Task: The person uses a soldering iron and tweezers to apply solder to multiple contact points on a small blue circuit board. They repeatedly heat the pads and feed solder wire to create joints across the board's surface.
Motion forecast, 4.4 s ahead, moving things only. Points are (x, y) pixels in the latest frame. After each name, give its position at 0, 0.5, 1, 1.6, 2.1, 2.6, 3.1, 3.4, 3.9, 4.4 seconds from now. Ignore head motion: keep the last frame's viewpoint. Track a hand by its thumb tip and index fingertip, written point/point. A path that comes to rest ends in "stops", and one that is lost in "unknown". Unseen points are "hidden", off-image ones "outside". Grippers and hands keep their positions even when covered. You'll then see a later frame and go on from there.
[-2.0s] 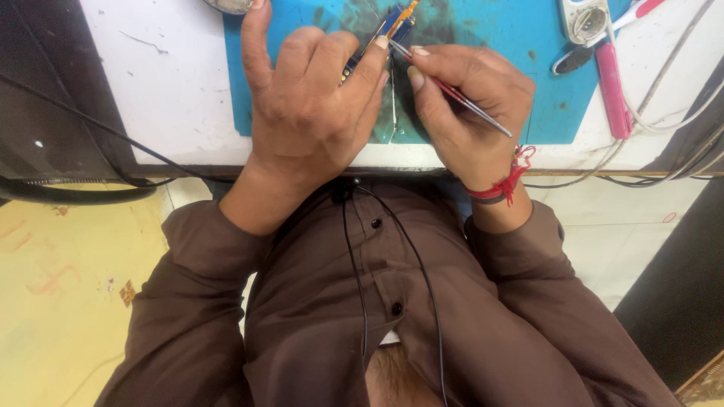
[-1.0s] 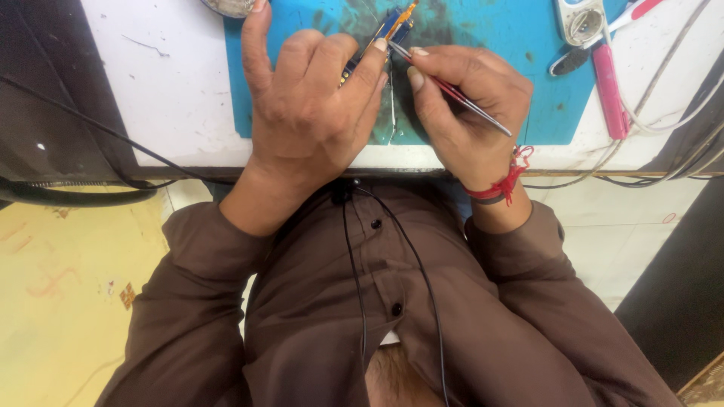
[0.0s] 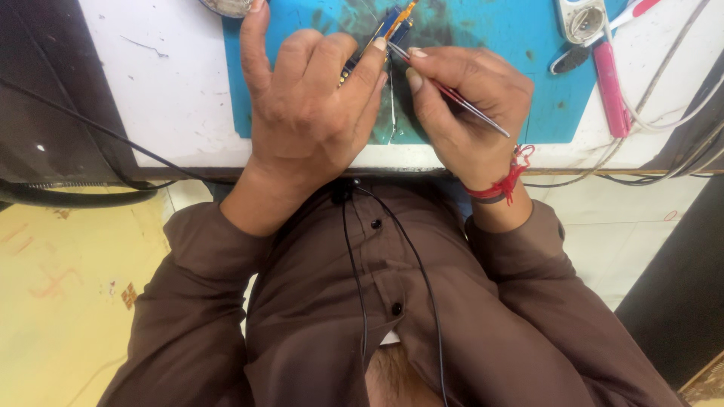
small blue circuit board: (364, 61) (364, 60) (364, 60) (366, 59) (366, 59) (370, 56) (382, 70) (387, 82) (393, 90) (393, 90)
red metal tweezers: (450, 93) (451, 90) (450, 91) (456, 86) (461, 78) (464, 73) (476, 75) (482, 69) (475, 44) (478, 41)
left hand: (365, 76)/(370, 44) (366, 76)/(370, 44) (365, 76)/(372, 43) (365, 78)/(373, 41) (365, 77)/(371, 43) (366, 81)/(372, 34) (387, 88)/(372, 18) (394, 77)/(370, 14) unknown
right hand: (417, 72)/(417, 53) (417, 73)/(416, 54) (418, 73)/(417, 54) (424, 64)/(424, 45) (426, 61)/(427, 40) (431, 57)/(439, 36) (445, 61)/(458, 33) (455, 59)/(473, 23) (449, 54)/(479, 11) (442, 82)/(513, 44)

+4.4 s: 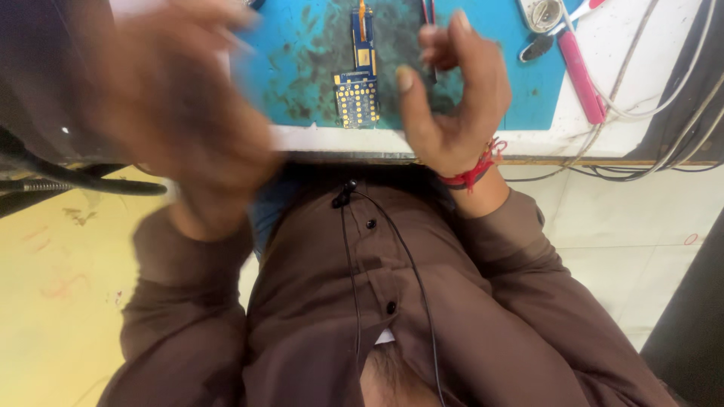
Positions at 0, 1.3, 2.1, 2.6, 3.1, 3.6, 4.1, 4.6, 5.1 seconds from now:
small blue circuit board: (361, 71) (361, 71) (350, 66) (340, 58) stops
red metal tweezers: (430, 23) (406, 84) outside (273, 5) (284, 12) stops
grey and black soldering iron: hidden (466, 96) (384, 69) (434, 90) (419, 97) (417, 102) (414, 101) (415, 99) (420, 95)
left hand: (153, 19)/outside (351, 108)/(372, 70) (297, 5)/outside (314, 4)/outside (319, 5)/(302, 4) stops
right hand: (406, 66)/(455, 19) (432, 96)/(443, 113) (349, 72)/(365, 31) (415, 52)/(412, 29) (383, 64)/(398, 48) (373, 66)/(388, 56) (372, 62)/(385, 54) (373, 62)/(386, 55) (381, 54)/(393, 44)

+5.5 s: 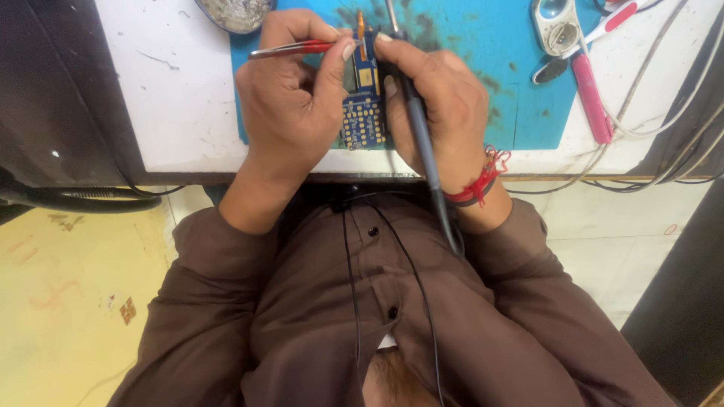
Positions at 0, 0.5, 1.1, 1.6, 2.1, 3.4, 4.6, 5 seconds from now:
small blue circuit board: (365, 92) (370, 85) (377, 82) stops
grey and black soldering iron: (415, 111) (400, 103) (454, 129) (442, 134) (441, 136) (444, 135) (443, 132) (446, 126)
right hand: (394, 78)/(383, 43) (365, 92)/(385, 31) (415, 93)/(430, 79) (396, 97)/(412, 87) (396, 102)/(412, 92) (398, 100)/(413, 94) (396, 98)/(409, 86) (400, 87)/(412, 70)

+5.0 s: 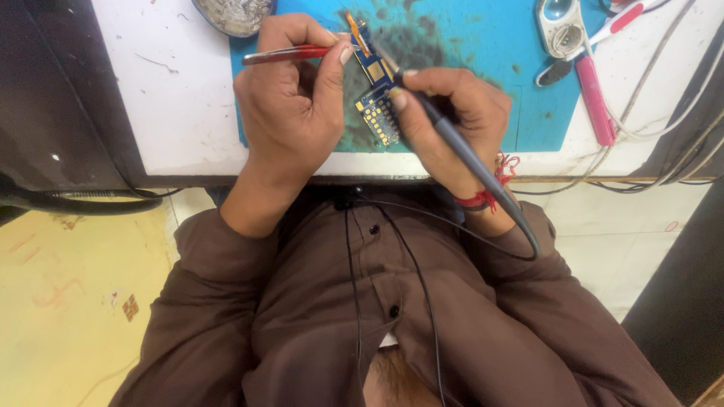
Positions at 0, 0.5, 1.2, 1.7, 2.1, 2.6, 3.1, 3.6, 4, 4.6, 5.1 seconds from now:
grey and black soldering iron: (445, 129) (454, 110) (469, 79) (438, 127) (439, 123) (438, 121) (440, 121) (438, 121) (439, 119) (439, 118) (457, 111)

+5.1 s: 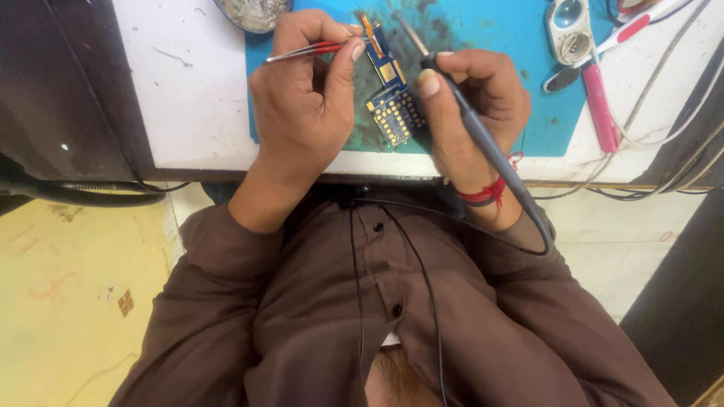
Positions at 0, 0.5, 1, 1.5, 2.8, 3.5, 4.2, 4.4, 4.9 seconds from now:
small blue circuit board: (388, 85) (391, 78) (393, 69) (395, 70) (385, 85) stops
red metal tweezers: (318, 49) (303, 50) (325, 76) (329, 75) (323, 97) (333, 97) stops
grey and black soldering iron: (471, 119) (436, 124) (440, 119) (446, 109) (464, 113) (457, 164) stops
left hand: (356, 41)/(339, 44) (352, 43)/(337, 37) (367, 66)/(349, 56) (371, 60)/(352, 54) (363, 88)/(341, 78) (371, 88)/(354, 84) (372, 90)/(355, 87) stops
right hand: (430, 76)/(442, 60) (387, 127)/(425, 72) (410, 109)/(427, 64) (398, 106)/(427, 57) (430, 114)/(465, 64) (413, 126)/(427, 119) stops

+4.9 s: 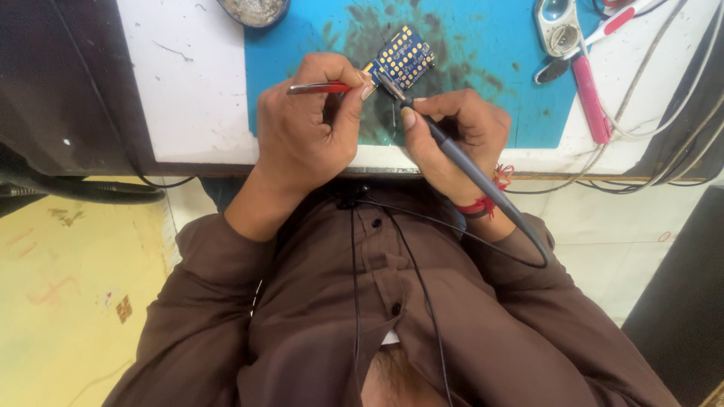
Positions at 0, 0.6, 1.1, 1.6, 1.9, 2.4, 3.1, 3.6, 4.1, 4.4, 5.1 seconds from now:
red metal tweezers: (329, 87) (327, 84) (328, 87) (327, 88) (327, 86) (324, 87) (220, 71) outside (188, 24) (334, 72) (340, 71)
grey and black soldering iron: (451, 149) (448, 146) (447, 151) (446, 148) (448, 149) (440, 126) (418, 96) (421, 91) (465, 93) (469, 131) (459, 148)
left hand: (368, 83)/(351, 79) (369, 83)/(351, 77) (368, 84)/(350, 79) (368, 83)/(349, 77) (367, 82)/(350, 78) (362, 78)/(344, 73) (276, 46)/(253, 36) outside outside (373, 67)/(365, 60) (377, 64)/(368, 59)
right hand: (406, 113)/(421, 109) (405, 110)/(419, 105) (404, 112)/(417, 107) (402, 112)/(415, 107) (406, 111)/(420, 107) (414, 99)/(425, 76) (375, 96)/(410, 24) (395, 93)/(406, 38) (420, 85)/(470, 16) (437, 96)/(455, 79) (419, 109)/(434, 100)

